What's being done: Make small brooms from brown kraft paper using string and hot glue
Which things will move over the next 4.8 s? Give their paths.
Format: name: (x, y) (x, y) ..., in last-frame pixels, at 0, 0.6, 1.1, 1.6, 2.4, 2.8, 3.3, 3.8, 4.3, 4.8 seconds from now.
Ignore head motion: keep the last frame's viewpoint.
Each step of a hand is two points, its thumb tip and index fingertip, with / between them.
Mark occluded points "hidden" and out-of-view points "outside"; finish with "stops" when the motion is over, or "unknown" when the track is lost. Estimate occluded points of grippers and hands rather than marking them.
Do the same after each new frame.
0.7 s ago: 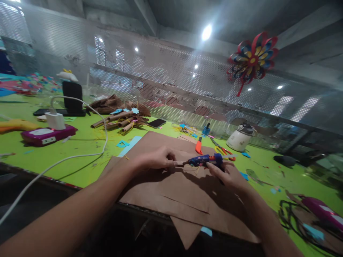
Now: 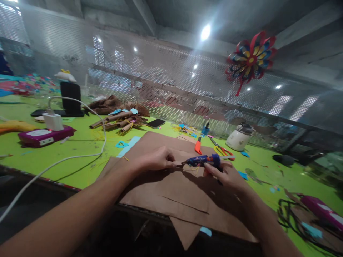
left hand: (180, 166)/(168, 170) (183, 166)/(168, 170) (180, 165)/(168, 169) (180, 164)/(168, 169) (176, 171)/(175, 164) (174, 169)/(175, 167) (173, 169)/(174, 168) stops

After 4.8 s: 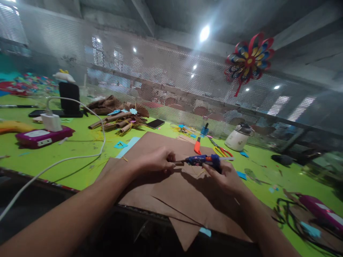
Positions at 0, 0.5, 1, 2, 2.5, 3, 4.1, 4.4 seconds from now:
blue hot glue gun: (205, 161) (206, 161) (207, 161) (210, 159) (211, 161) (216, 150) (208, 159) (207, 159)
left hand: (174, 169)/(172, 171) (173, 169)/(173, 170) (173, 169)/(173, 171) (175, 169)/(173, 171) (177, 168)/(172, 171) (174, 167)/(171, 167) (173, 162)/(174, 165) (173, 162)/(174, 164)
right hand: (204, 166)/(204, 171) (206, 166)/(206, 173) (206, 165)/(204, 170) (212, 160)/(207, 172) (213, 158)/(205, 168) (218, 167)/(213, 154) (208, 166)/(207, 174) (207, 165)/(206, 173)

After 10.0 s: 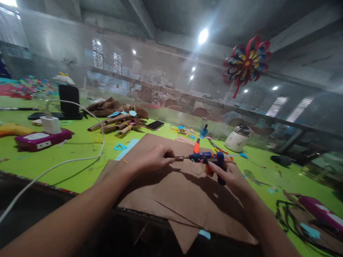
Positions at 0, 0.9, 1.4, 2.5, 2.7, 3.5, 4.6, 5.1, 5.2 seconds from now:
blue hot glue gun: (211, 158) (208, 161) (207, 160) (207, 160) (208, 160) (208, 160) (221, 157) (217, 157) (218, 161)
rolled brown paper stick: (177, 159) (176, 164) (176, 163) (176, 163) (176, 163) (176, 163) (181, 162) (174, 165) (172, 165)
yellow string: (199, 173) (199, 175) (199, 174) (198, 175) (199, 175) (199, 175) (198, 176) (196, 180) (196, 180)
left hand: (175, 161)/(175, 164) (177, 164)/(171, 170) (177, 164)/(171, 171) (177, 164)/(171, 171) (177, 164)/(170, 170) (178, 163)/(171, 170) (178, 166)/(180, 166) unknown
right hand: (209, 163)/(208, 173) (208, 166)/(209, 175) (208, 166)/(210, 175) (207, 166)/(210, 176) (208, 166)/(214, 177) (207, 167)/(212, 177) (222, 162)/(221, 157) (221, 163)/(216, 156) (215, 167)/(210, 160)

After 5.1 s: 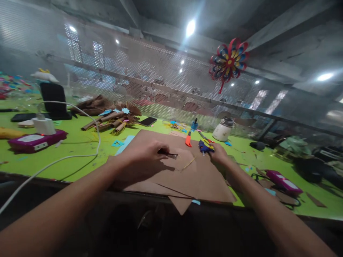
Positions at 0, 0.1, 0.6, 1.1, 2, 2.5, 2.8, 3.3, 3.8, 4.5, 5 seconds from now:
rolled brown paper stick: (169, 155) (168, 156) (165, 168) (163, 176) (161, 177) (161, 178) (161, 178) hidden hidden hidden hidden
yellow string: (188, 165) (188, 166) (186, 167) (184, 167) (184, 168) (188, 164) (190, 162) (191, 161) (192, 159) (190, 161) (190, 161)
right hand: (208, 152)/(205, 147) (203, 155)/(200, 150) (184, 190)/(183, 193) (186, 187)/(182, 192) (185, 187)/(181, 192) (172, 184)/(172, 190) (172, 175)/(172, 180) (171, 173)/(172, 177) (171, 173)/(172, 178) (168, 175)/(166, 178) (167, 175)/(167, 180)

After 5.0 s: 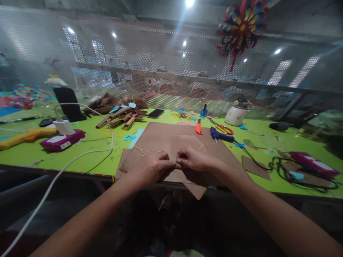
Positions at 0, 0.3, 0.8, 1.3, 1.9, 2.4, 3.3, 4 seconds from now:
yellow string: (202, 147) (205, 149) (211, 151) hidden hidden hidden (229, 172) hidden
right hand: (179, 162)/(180, 167) (188, 159)/(185, 161) (212, 171)/(221, 172) (194, 169)/(191, 168) (182, 164)/(178, 159) (196, 166)/(190, 161) (187, 168)/(186, 171) (188, 163)/(184, 165)

